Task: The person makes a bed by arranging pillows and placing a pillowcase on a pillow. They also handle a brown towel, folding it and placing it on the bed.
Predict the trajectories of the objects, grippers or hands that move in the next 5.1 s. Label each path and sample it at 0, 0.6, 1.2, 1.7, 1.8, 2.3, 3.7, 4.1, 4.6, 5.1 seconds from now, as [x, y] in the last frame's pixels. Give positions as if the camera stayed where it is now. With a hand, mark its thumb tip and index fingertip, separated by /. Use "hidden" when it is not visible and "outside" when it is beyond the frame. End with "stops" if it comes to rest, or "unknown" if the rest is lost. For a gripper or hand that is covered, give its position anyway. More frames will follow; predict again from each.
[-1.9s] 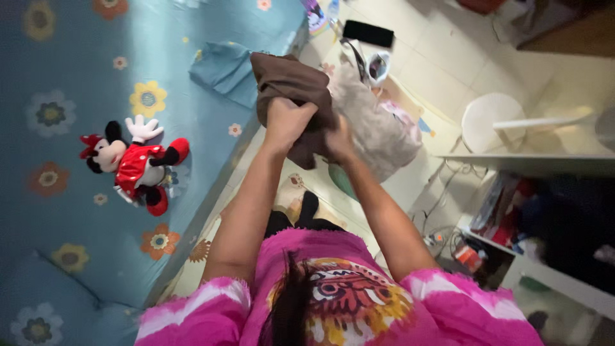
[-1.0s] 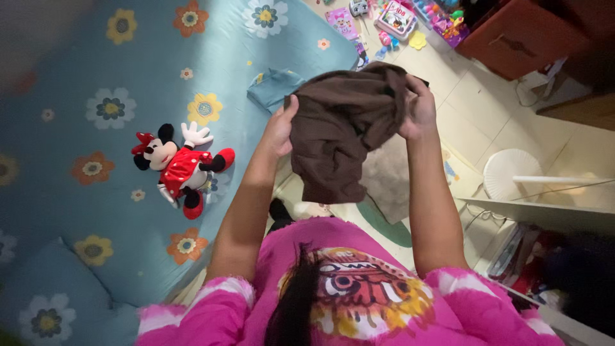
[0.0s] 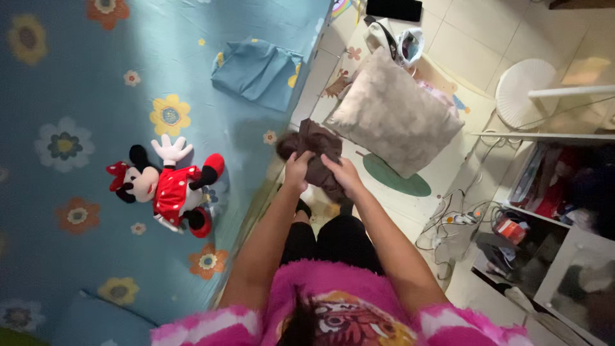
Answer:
brown cloth: [315, 156] [356, 140] [372, 137] [381, 126] [391, 116] [399, 107] stops
off-white pillow: [394, 115] [394, 115] [357, 60] [337, 88] [339, 89] [330, 101] [218, 120] [209, 117] [225, 141] [225, 141]
blue floral pillowcase: [258, 74] [258, 74] [258, 74] [258, 74] [258, 74] [258, 74] [258, 74] [220, 37] [222, 103] [235, 201]
left hand: [311, 148]/[300, 147] [331, 121]/[325, 121] [349, 108]/[346, 85] [337, 122]/[336, 121] [336, 129]/[334, 128] [322, 136]/[323, 134] [257, 114]/[246, 102] [258, 111]/[246, 104] [259, 112]/[255, 102] [270, 148]/[265, 127]
right hand: [324, 156]/[325, 158] [361, 130]/[364, 133] [374, 122]/[383, 122] [380, 113]/[390, 112] [385, 106]/[397, 104] [351, 120]/[352, 99] [288, 83]/[287, 83] [286, 64]/[281, 59] [305, 111]/[302, 114] [286, 100]/[284, 99]

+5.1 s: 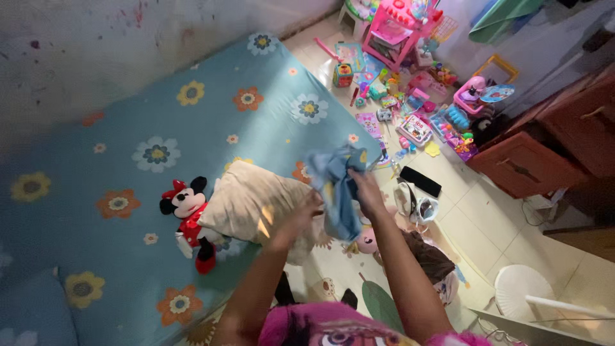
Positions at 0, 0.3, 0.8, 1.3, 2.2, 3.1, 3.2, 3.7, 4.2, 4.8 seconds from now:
off-white pillow: [258, 204] [258, 204] [258, 204] [258, 204] [258, 204] [258, 204] [258, 204] [258, 204] [258, 204] [272, 201]
blue floral pillowcase: [336, 187] [336, 184] [326, 180] [357, 206] [324, 178] [292, 115] [298, 110] [261, 141] [262, 153] [255, 146]
left hand: [326, 200]/[324, 185] [309, 177]/[312, 174] [309, 161]/[318, 163] [341, 193]/[314, 161] [232, 153]/[231, 149] [212, 116]/[208, 110] [206, 113]/[207, 112] [233, 179]/[225, 167] [254, 185]/[255, 189] [237, 167]/[241, 169]
right hand: [353, 169]/[348, 171] [378, 172]/[367, 175] [342, 187]/[354, 163] [353, 161]/[352, 156] [411, 172]/[411, 162] [365, 105]/[353, 101] [364, 102]/[352, 95] [325, 143]/[318, 143] [281, 206]/[276, 203] [278, 184]/[293, 165]

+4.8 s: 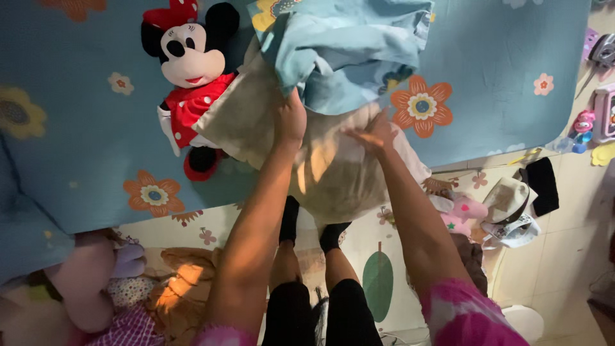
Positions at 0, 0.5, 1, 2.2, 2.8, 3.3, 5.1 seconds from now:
off-white pillow: [322, 154] [334, 163] [474, 212] [426, 238] [513, 315] [550, 302] outside
blue floral pillowcase: [346, 53] [360, 62] [362, 37] outside [597, 249] [517, 211] outside
left hand: [292, 83]/[298, 83] [311, 107]/[306, 96] [401, 95]/[335, 57] outside outside outside/[539, 112] unknown
right hand: [344, 129]/[386, 106] [371, 174]/[387, 167] [537, 305]/[547, 281] outside outside outside outside

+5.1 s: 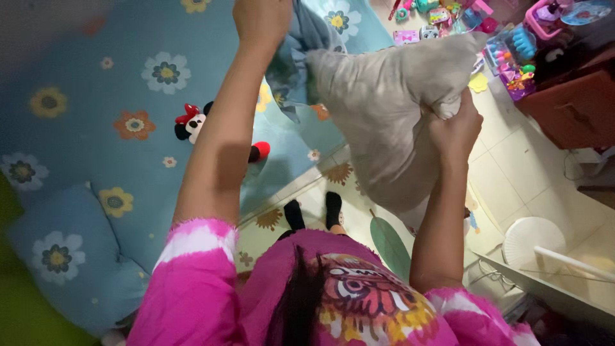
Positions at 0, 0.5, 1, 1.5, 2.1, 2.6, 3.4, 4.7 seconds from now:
off-white pillow: [394, 115] [407, 139] [357, 190] [327, 127] [317, 136] [302, 137] [315, 145] [325, 190]
blue floral pillowcase: [300, 56] [310, 111] [313, 94] [329, 55] [316, 28] [301, 20] [323, 25] [323, 97]
left hand: outside/[278, 1] [327, 53]/[315, 66] [391, 103]/[376, 107] [400, 149]/[403, 128] [303, 73]/[285, 49] [262, 70]/[267, 54] [235, 83]/[245, 79] [342, 133]/[339, 122]
right hand: [422, 107]/[451, 83] [429, 134]/[439, 115] [345, 132]/[359, 120] [342, 60]/[347, 49] [322, 35]/[317, 32] [347, 63]/[365, 36] [374, 57]/[365, 62] [349, 116]/[351, 111]

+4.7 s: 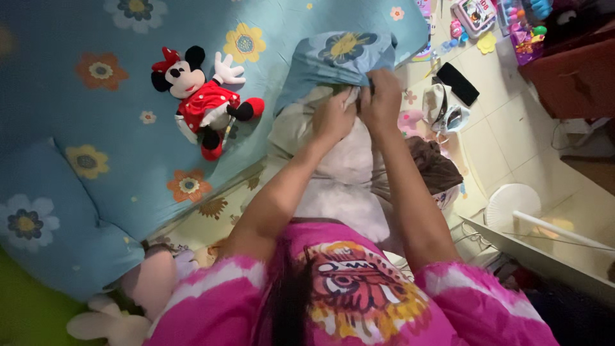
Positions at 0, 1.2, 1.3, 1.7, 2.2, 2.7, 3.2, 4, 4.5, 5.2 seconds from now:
off-white pillow: [332, 163] [369, 163] [372, 163] [368, 204] [369, 182] [357, 174] [357, 171] [378, 162] [396, 156] [360, 130]
blue floral pillowcase: [338, 60] [397, 46] [393, 50] [388, 97] [418, 97] [393, 90] [357, 85] [324, 79] [364, 42] [387, 27]
left hand: [355, 102]/[351, 89] [393, 87]/[392, 73] [397, 88]/[395, 73] [403, 84]/[402, 64] [382, 122]/[375, 102] [315, 93]/[313, 87] [344, 114]/[344, 103] [355, 115]/[356, 104] [386, 98]/[385, 81] [361, 86]/[352, 78]
right hand: [365, 83]/[369, 77] [380, 93]/[394, 93] [372, 96]/[385, 96] [353, 163]/[361, 164] [399, 140]/[408, 143] [422, 145]/[424, 154] [399, 136]/[408, 132] [358, 117]/[361, 102] [409, 62]/[400, 53] [415, 61]/[404, 62]

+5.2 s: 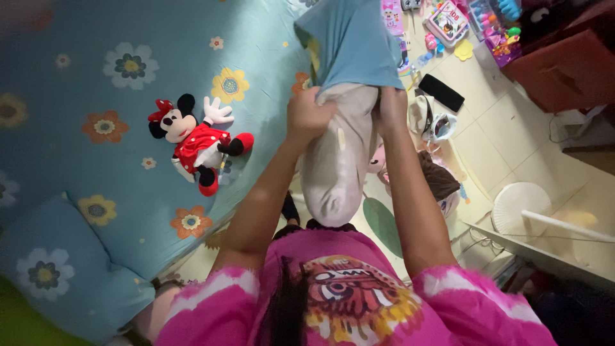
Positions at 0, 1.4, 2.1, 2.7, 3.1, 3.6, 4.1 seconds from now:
off-white pillow: [341, 144] [318, 127] [323, 135] [306, 126] [302, 117] [279, 118] [296, 148]
blue floral pillowcase: [354, 46] [419, 91] [410, 86] [372, 73] [364, 70] [333, 95] [307, 68]
left hand: [336, 103]/[326, 96] [238, 155]/[200, 102] [321, 128]/[319, 103] [294, 115]/[293, 98] [281, 102]/[273, 85] [254, 99]/[243, 84] [279, 111]/[225, 102]
right hand: [385, 74]/[376, 76] [404, 72]/[391, 73] [384, 70]/[381, 62] [353, 91]/[348, 79] [359, 88]/[368, 75] [345, 96]/[344, 100] [316, 81]/[319, 80]

